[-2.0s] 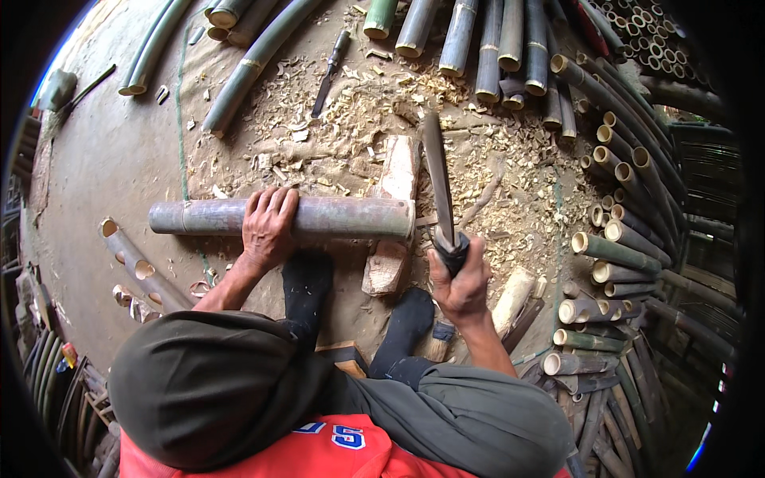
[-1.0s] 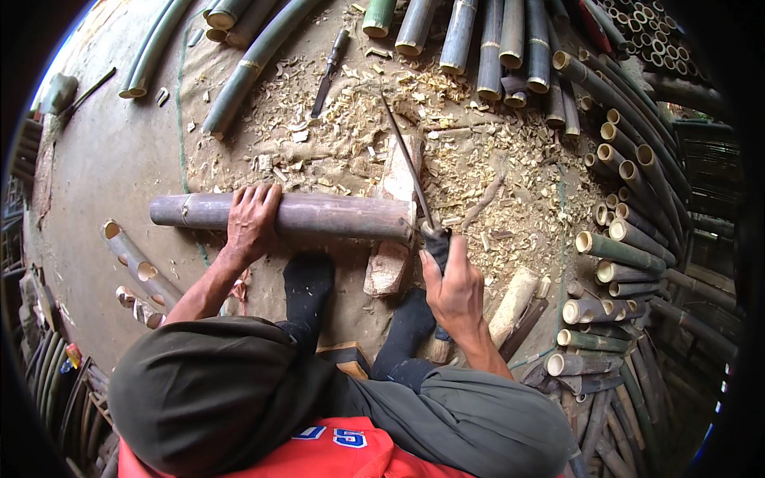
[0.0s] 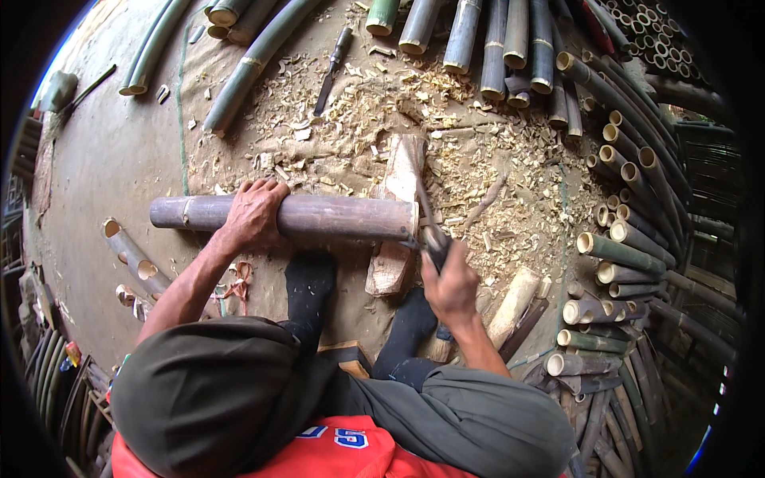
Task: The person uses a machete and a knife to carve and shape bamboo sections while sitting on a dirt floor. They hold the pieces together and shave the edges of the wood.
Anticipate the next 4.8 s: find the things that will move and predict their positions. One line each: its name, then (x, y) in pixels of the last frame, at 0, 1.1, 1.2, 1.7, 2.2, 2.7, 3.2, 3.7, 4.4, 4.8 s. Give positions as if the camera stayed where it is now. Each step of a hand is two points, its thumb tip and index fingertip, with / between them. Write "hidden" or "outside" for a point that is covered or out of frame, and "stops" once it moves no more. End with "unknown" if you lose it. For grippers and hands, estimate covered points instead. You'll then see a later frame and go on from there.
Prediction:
narrow knife with black wrapped handle: (427, 213) (423, 206) (438, 203) (428, 213) (420, 215) (417, 205) (423, 201) (436, 194) (423, 216) (424, 220)
left hand: (287, 239)/(283, 198) (295, 231)/(281, 193) (297, 230)/(280, 193) (301, 232)/(277, 193) (283, 246)/(280, 207) (284, 248)/(282, 209) (293, 239)/(278, 200) (293, 237)/(279, 198) (293, 231)/(276, 197) (297, 237)/(274, 205)

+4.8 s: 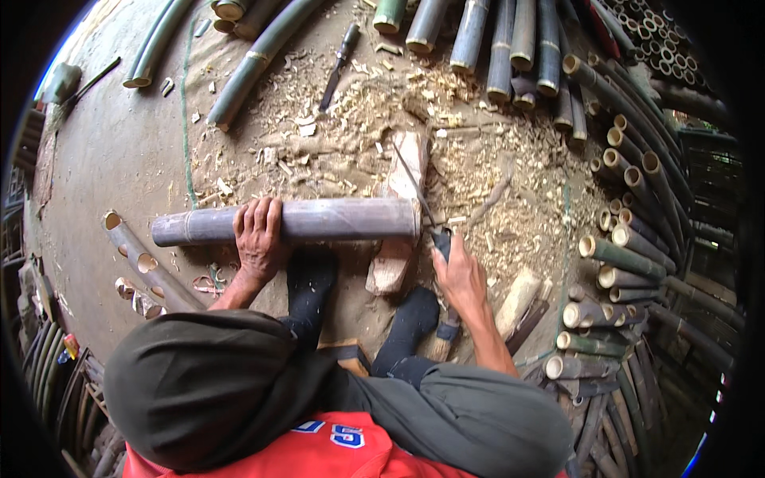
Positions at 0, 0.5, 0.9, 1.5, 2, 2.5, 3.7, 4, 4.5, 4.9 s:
thick purple-grey bamboo section: (288, 220) (288, 221) (292, 220) (354, 205) (367, 215) (368, 217) (358, 212) (363, 211) (380, 218) (362, 211)
narrow knife with black wrapped handle: (428, 215) (427, 214) (426, 213) (506, 222) (484, 212) (509, 214) (501, 202) (503, 201) (559, 238) (505, 200)
left hand: (299, 231)/(277, 197) (289, 234)/(275, 203) (286, 239)/(274, 208) (324, 239)/(312, 198) (343, 245)/(326, 216) (349, 237)/(333, 212) (341, 236)/(331, 211) (339, 238)/(328, 210) (352, 243)/(344, 212) (332, 242)/(321, 210)
right hand: (434, 250)/(451, 248) (434, 253)/(449, 248) (431, 248)/(446, 242) (489, 257)/(497, 253) (470, 242)/(481, 244) (501, 248)/(510, 251) (491, 237)/(506, 239) (490, 238)/(503, 239) (552, 244)/(544, 254) (493, 230)/(505, 232)

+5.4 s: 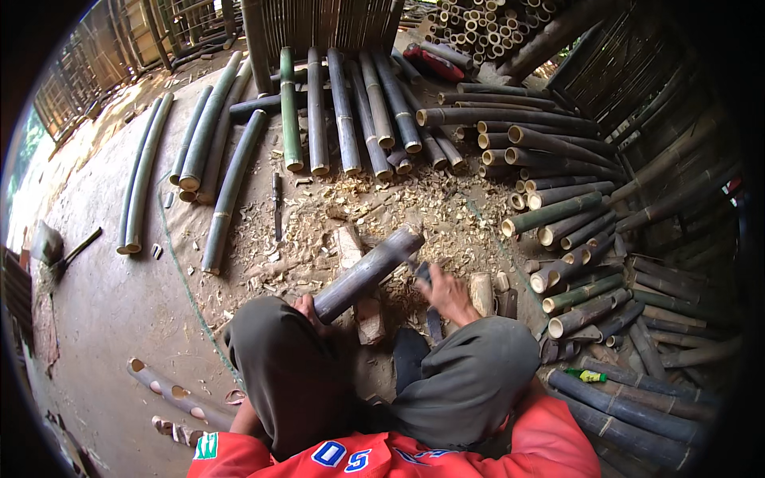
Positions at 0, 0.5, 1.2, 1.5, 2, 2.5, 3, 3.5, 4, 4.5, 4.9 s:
thick purple-grey bamboo section: (333, 299) (336, 161) (321, 213) (325, 210) (320, 219) (281, 207) (303, 252) (381, 271) (372, 280) (374, 287) (379, 286)
narrow knife with black wrapped handle: (412, 263) (487, 271) (425, 229) (422, 228) (438, 242) (458, 228) (454, 237) stops
pale wooden support block: (365, 299) (365, 299) (365, 299) (365, 299) (365, 299) (365, 299) (354, 263) (359, 246) (356, 245) (353, 244) (360, 232)
left hand: (327, 329)/(309, 305) (353, 212)/(342, 188) (371, 236)/(354, 213) (391, 238)/(370, 218) (384, 242)/(369, 226) (279, 195)/(273, 180) (315, 262)/(300, 243) (396, 294)/(371, 279) (393, 295)/(365, 287) (342, 266)/(326, 229) (347, 256)/(332, 223)
right hand: (428, 271)/(438, 274) (481, 302)/(479, 301) (428, 272)/(438, 256) (426, 269)/(435, 259) (442, 274)/(450, 269) (455, 252)/(470, 236) (373, 315)/(392, 267) (407, 252)/(402, 223) (407, 320)/(417, 302) (374, 317)/(385, 298) (379, 323)/(392, 301)

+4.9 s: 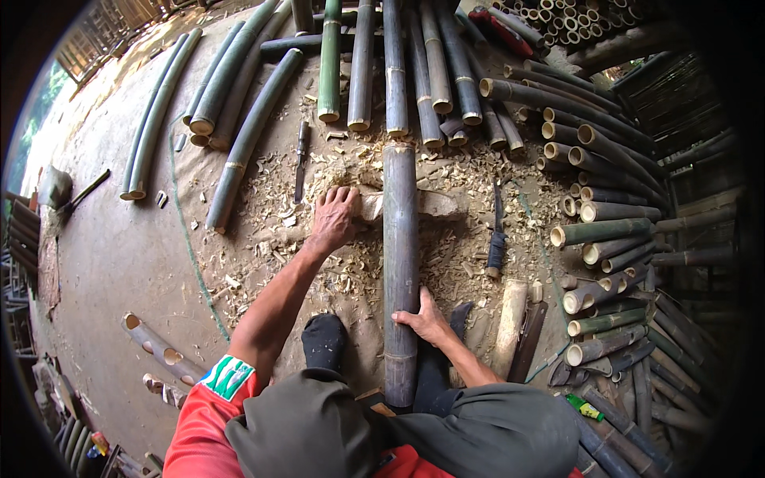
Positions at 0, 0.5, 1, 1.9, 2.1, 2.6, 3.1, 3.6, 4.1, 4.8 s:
broad-bladed dark machete: (532, 323) (532, 323) (532, 323) (526, 344) (533, 304) (378, 161) (353, 160) stops
pale wooden club mallet: (509, 327) (509, 327) (509, 327) (509, 327) (509, 327) (510, 337) (515, 227) (468, 161) (435, 185) (428, 210)
left hand: (368, 230)/(356, 188) (290, 318)/(286, 306) (177, 162)/(186, 155) (389, 266)/(393, 251) (462, 292)/(455, 246) (364, 183)/(368, 171) (342, 172)/(331, 165) (338, 172)/(330, 167) (324, 169)/(322, 171) (326, 163)/(324, 164)
right hand: (394, 315)/(411, 288) (490, 338)/(504, 324) (516, 333)/(523, 327) (521, 344)/(527, 345) (526, 310)/(524, 314) (487, 362)/(516, 358) (504, 263)/(509, 242) (483, 205)/(494, 167) (462, 168)/(453, 153) (445, 173)/(437, 159)

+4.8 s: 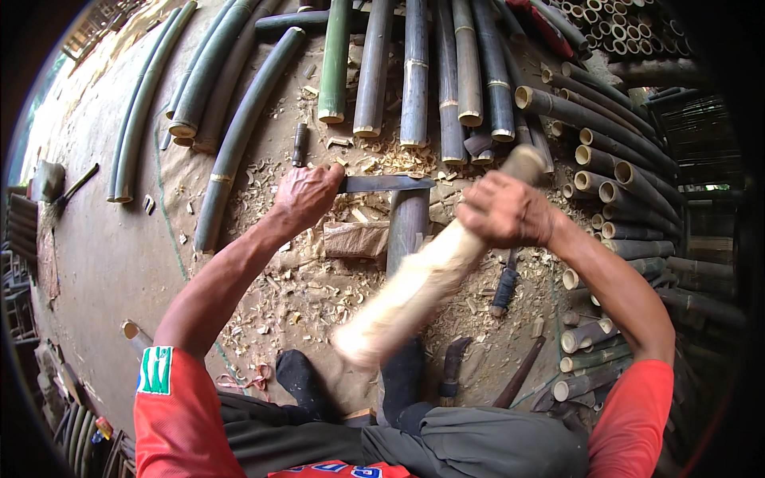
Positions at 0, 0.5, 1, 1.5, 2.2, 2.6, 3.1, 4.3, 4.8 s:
broad-bladed dark machete: (362, 184) (367, 178) (301, 174) (450, 263) (464, 269) stops
pale wooden club mallet: (440, 259) (464, 210) (530, 232) (541, 282) stops
left hand: (326, 180)/(325, 181) (331, 169)/(329, 170) (297, 212)/(280, 194) (430, 323)/(404, 269) (331, 258)/(326, 244) (294, 247)/(290, 228) (376, 266)/(362, 230) (442, 314)/(439, 287) (448, 336)/(438, 300)
right hand: (466, 219)/(460, 207) (488, 196)/(492, 174) (513, 263)/(537, 246) (442, 294)/(443, 265) (569, 312)/(572, 316) (564, 365)/(561, 367) (507, 295)/(526, 276) (515, 298)/(533, 285) (455, 287)/(464, 273)

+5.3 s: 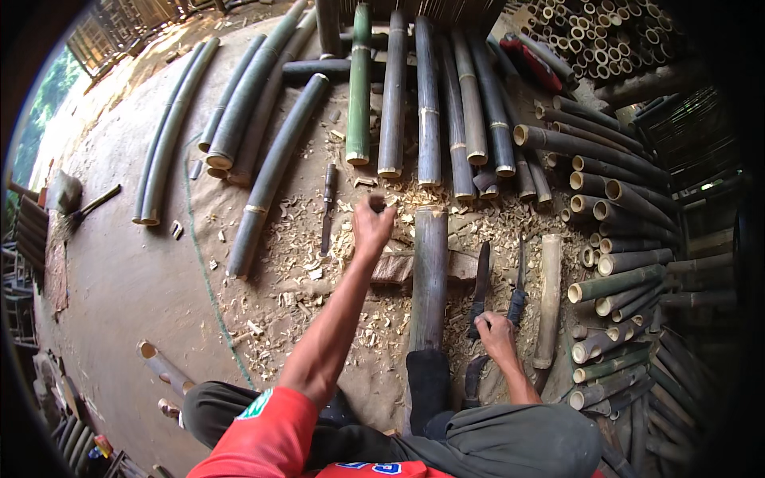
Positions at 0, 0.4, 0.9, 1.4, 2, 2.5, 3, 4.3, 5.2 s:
smooth grey-brown bamboo tube: (393, 93) (397, 88) (387, 86) (385, 99) (386, 95) (408, 103) stops
left hand: (388, 210)/(380, 199) (403, 171)/(383, 149) (413, 139)/(409, 149) (406, 176)/(385, 170) (399, 180)/(369, 156) (380, 252)/(364, 241) (372, 264)/(363, 253) (280, 263)/(275, 259) (270, 267)/(244, 256)
right hand: (477, 320)/(480, 320) (464, 341)/(468, 342) (468, 337)/(470, 335) (452, 351)/(454, 347) (402, 398)/(398, 392) (411, 377)/(413, 388) (405, 369)/(405, 374) (409, 369)/(408, 374) (397, 364)/(396, 368)

